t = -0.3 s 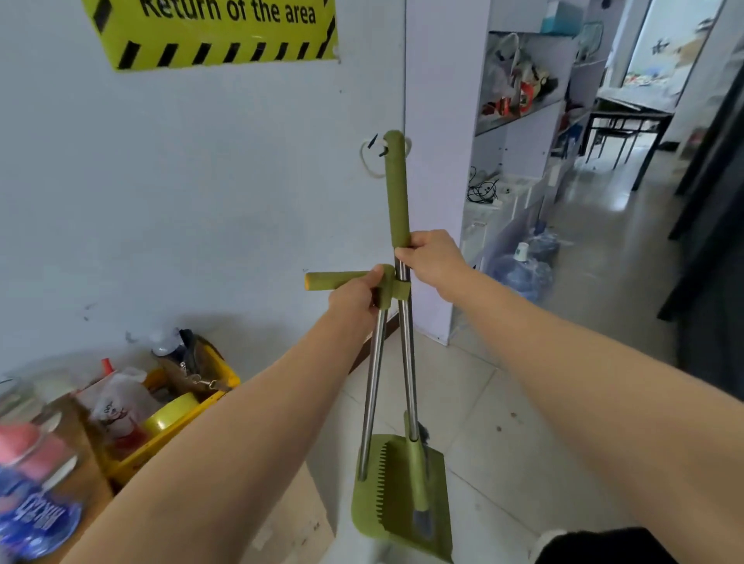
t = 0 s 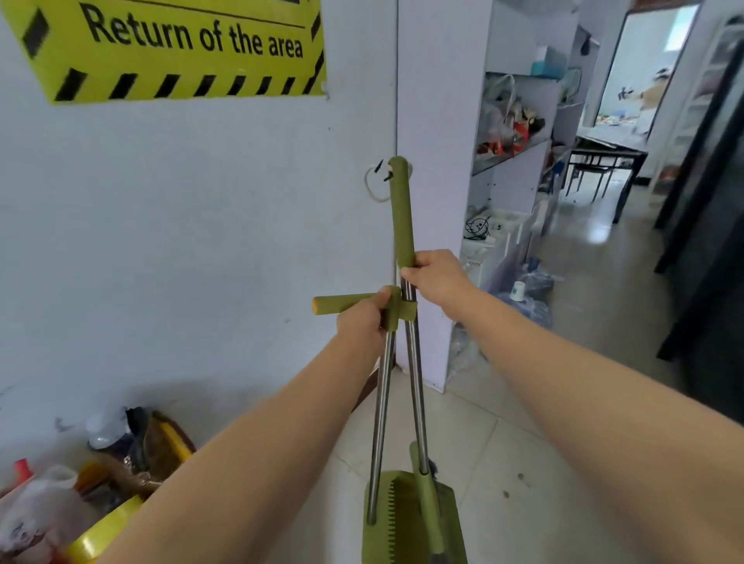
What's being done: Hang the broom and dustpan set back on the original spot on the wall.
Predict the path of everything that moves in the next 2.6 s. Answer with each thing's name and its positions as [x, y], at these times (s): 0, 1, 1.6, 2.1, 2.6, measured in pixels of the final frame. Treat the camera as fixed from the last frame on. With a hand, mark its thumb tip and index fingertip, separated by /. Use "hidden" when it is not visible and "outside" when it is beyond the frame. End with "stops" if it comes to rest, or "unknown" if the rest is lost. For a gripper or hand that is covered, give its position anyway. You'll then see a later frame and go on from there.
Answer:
green broom and dustpan set: [402, 390] [401, 243] [379, 221] [370, 204] [367, 204]
left hand: [394, 291]/[391, 297] [382, 204]/[377, 217] [360, 188]/[357, 198] [349, 181]/[346, 190] [344, 183]/[342, 189]
right hand: [406, 270]/[402, 270] [378, 139]/[376, 134] [361, 96]/[358, 103] [338, 91]/[342, 91] [329, 95]/[325, 95]

